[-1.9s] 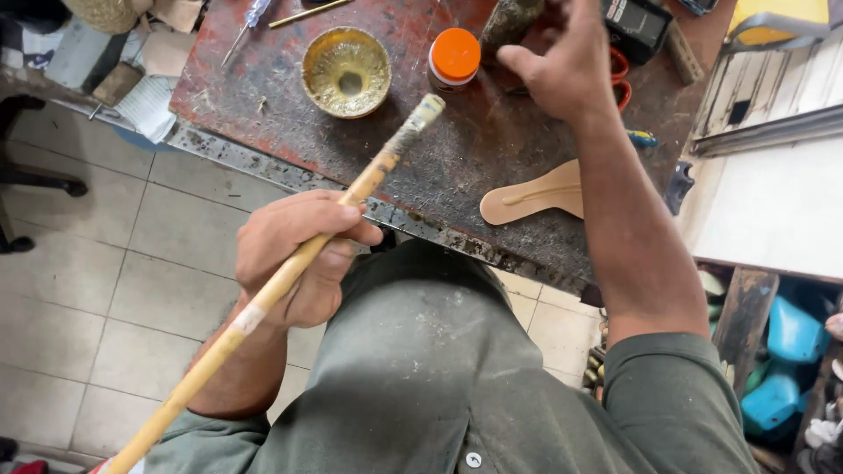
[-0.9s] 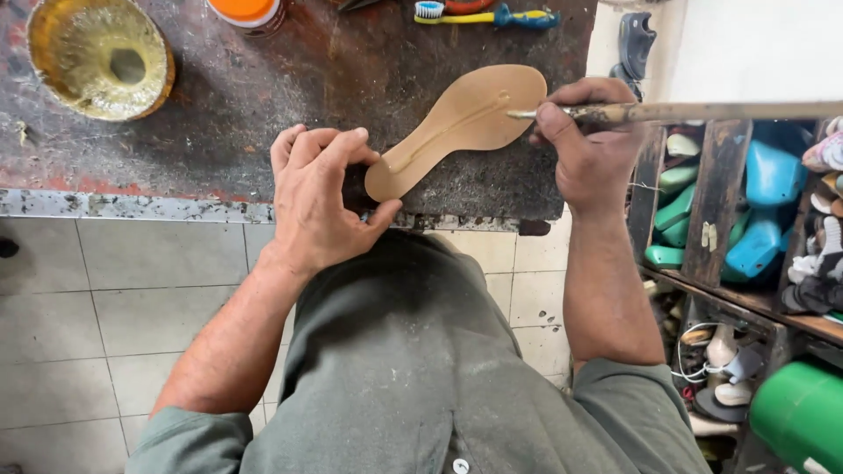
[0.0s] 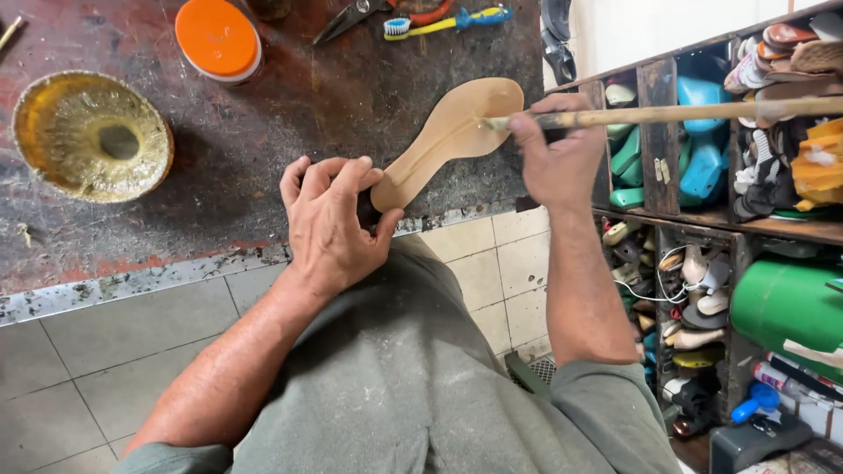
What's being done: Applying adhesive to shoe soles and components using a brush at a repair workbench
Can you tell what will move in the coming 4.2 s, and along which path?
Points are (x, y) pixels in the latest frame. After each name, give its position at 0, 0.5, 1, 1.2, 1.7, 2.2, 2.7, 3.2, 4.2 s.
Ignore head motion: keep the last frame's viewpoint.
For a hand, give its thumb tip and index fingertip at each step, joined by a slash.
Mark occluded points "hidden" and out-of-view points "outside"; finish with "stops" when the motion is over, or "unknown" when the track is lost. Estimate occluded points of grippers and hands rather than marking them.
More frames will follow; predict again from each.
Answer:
long wooden-handled glue brush: (665, 113) (669, 150) (667, 93) (667, 76) (680, 94) (652, 98) (614, 51) (647, 113) (627, 113)
right hand: (523, 108)/(539, 108) (530, 124)/(547, 124) (521, 77)/(542, 85) (529, 71)/(550, 78) (545, 86)/(557, 88) (516, 100)/(532, 103) (499, 90)/(509, 85) (526, 129)/(542, 123) (497, 123)/(514, 119)

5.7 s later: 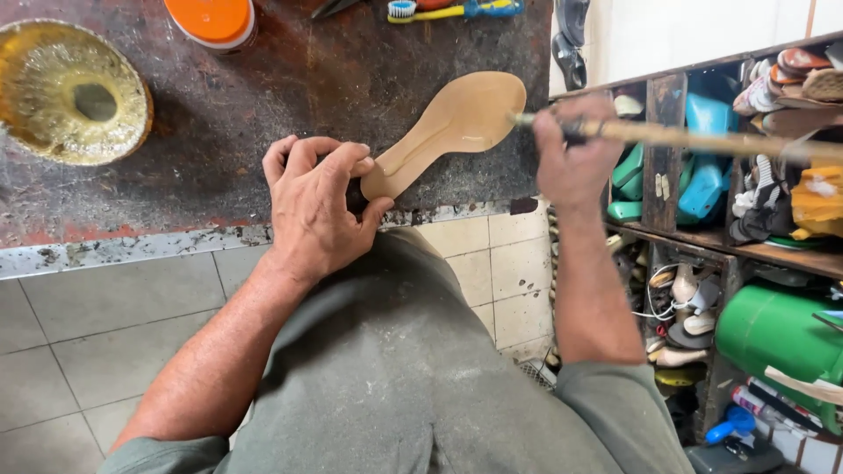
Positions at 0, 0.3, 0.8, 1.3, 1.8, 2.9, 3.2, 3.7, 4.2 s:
long wooden-handled glue brush: (678, 138) (669, 139) (632, 70) (617, 65) (634, 216) (589, 64) (587, 68) (607, 120) (664, 127)
right hand: (536, 117)/(553, 124) (530, 108)/(544, 118) (492, 72)/(514, 78) (488, 88)/(504, 91) (502, 149)/(520, 158) (473, 102)/(491, 97) (475, 101)/(490, 100) (478, 150)/(486, 143) (547, 130)/(556, 126)

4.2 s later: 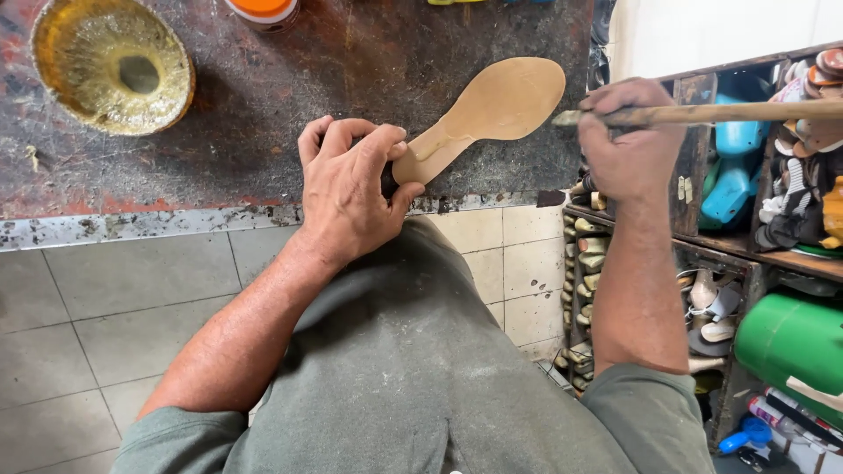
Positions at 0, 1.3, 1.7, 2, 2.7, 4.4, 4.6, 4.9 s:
long wooden-handled glue brush: (711, 113) (734, 104) (669, 88) (632, 144) (619, 132) (583, 148) (580, 145) (577, 143)
tan shoe insole: hidden hidden hidden hidden hidden hidden (319, 112) (327, 74)
left hand: (414, 192)/(399, 144) (412, 189)/(394, 147) (413, 190)/(396, 147) (417, 187)/(396, 132) (407, 203)/(373, 145) (5, 243)/outside (290, 201)/(238, 130) (288, 145)/(264, 86)
right hand: (584, 115)/(595, 111) (594, 69)/(610, 74) (510, 64)/(534, 72) (478, 127)/(504, 127) (477, 120)/(496, 128) (453, 136)/(477, 137) (445, 142)/(468, 142) (440, 140)/(462, 139)

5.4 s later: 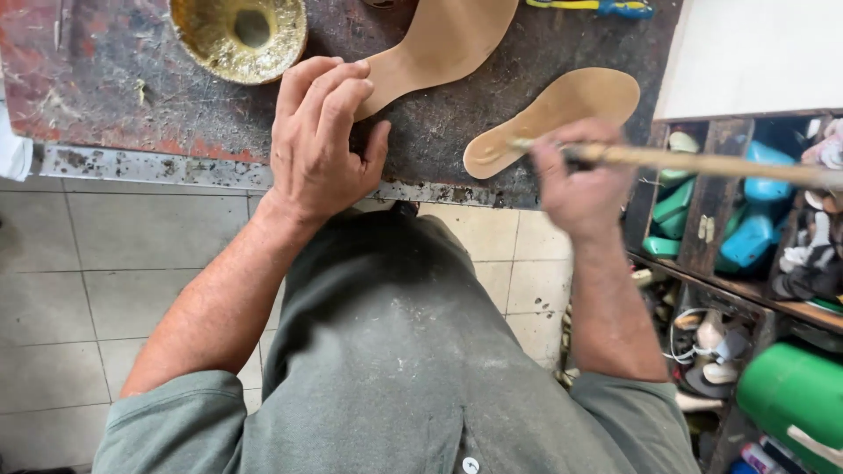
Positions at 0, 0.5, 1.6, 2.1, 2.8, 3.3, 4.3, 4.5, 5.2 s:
long wooden-handled glue brush: (678, 161) (706, 154) (675, 166) (652, 177) (630, 181) (641, 70) (628, 87) (638, 95) (625, 63)
tan shoe insole: (419, 53) (419, 53) (419, 53) (419, 53) (403, 93) (375, 103) (382, 100) stops
left hand: (380, 113)/(363, 87) (374, 124)/(365, 99) (396, 146)/(388, 135) (382, 131)/(372, 116) (355, 136)/(359, 94) (340, 142)/(328, 97) (344, 136)/(335, 104) (344, 135)/(333, 104) (336, 132)/(327, 110)
right hand: (532, 144)/(554, 140) (568, 127)/(581, 131) (538, 126)/(553, 134) (516, 147)/(533, 152) (498, 166)/(513, 170) (471, 71)/(483, 62) (448, 60)/(472, 60) (472, 86)/(492, 92) (466, 24)/(488, 43)

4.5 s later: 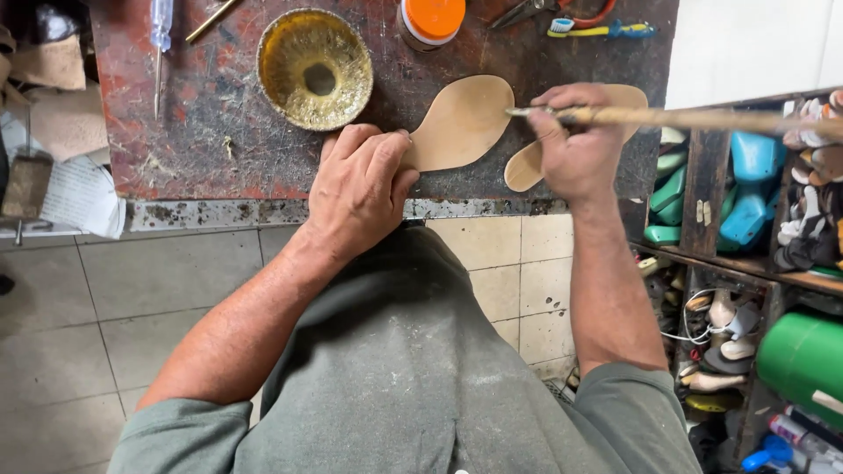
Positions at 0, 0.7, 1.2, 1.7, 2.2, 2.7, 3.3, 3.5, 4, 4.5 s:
long wooden-handled glue brush: (672, 117) (660, 94) (644, 69) (691, 150) (682, 217) (705, 231) (689, 201) (735, 181) (720, 147) (614, 92)
tan shoe insole: (577, 132) (577, 132) (577, 132) (577, 132) (577, 132) (577, 132) (577, 132) (577, 132) (587, 139) (619, 144)
left hand: (415, 173)/(406, 148) (408, 171)/(403, 153) (409, 175)/(400, 155) (418, 174)/(408, 145) (421, 174)/(409, 141) (424, 169)/(408, 135) (423, 169)/(406, 137) (468, 194)/(439, 157) (516, 205)/(530, 152) (574, 188)/(582, 191)
right hand: (519, 120)/(539, 124) (516, 71)/(535, 84) (499, 74)/(521, 76) (556, 137)/(574, 139) (538, 177)/(555, 180) (584, 178)/(599, 188) (542, 175)/(561, 177) (617, 183)/(638, 185) (623, 200)/(630, 202) (629, 173)/(594, 130)

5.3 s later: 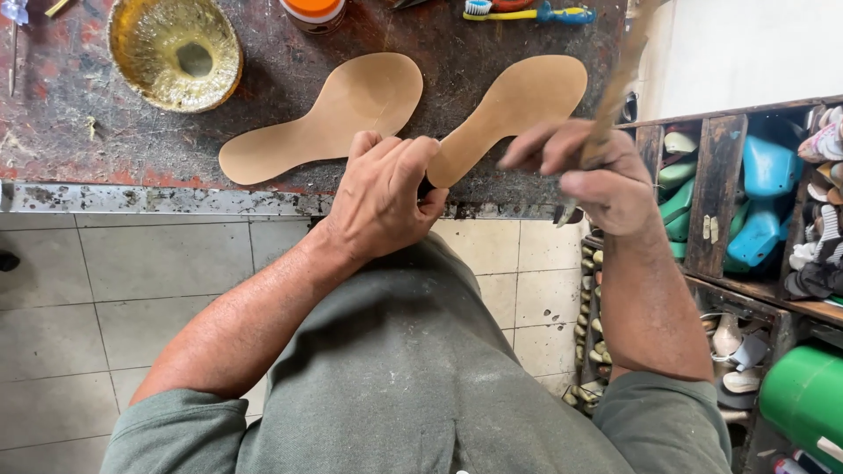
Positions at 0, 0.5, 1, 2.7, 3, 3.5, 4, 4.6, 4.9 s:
long wooden-handled glue brush: (619, 82) (669, 157) (623, 208) hidden (522, 278) (530, 364) (688, 330) (590, 191) (360, 170)
tan shoe insole: (504, 111) (505, 113) (505, 115) (121, 116) outside outside stops
tan shoe insole: (325, 121) (325, 121) (325, 121) (325, 121) (325, 121) (336, 128) (516, 140) (504, 150) (504, 150)
left hand: (425, 184)/(434, 151) (431, 187)/(431, 132) (438, 188)/(429, 133) (94, 212)/outside outside (322, 177)/(314, 122) (504, 175)/(519, 126) (394, 126)/(328, 50) (377, 181)/(402, 180)
right hand: (561, 182)/(548, 172) (524, 135)/(545, 132) (479, 179)/(497, 179) unknown

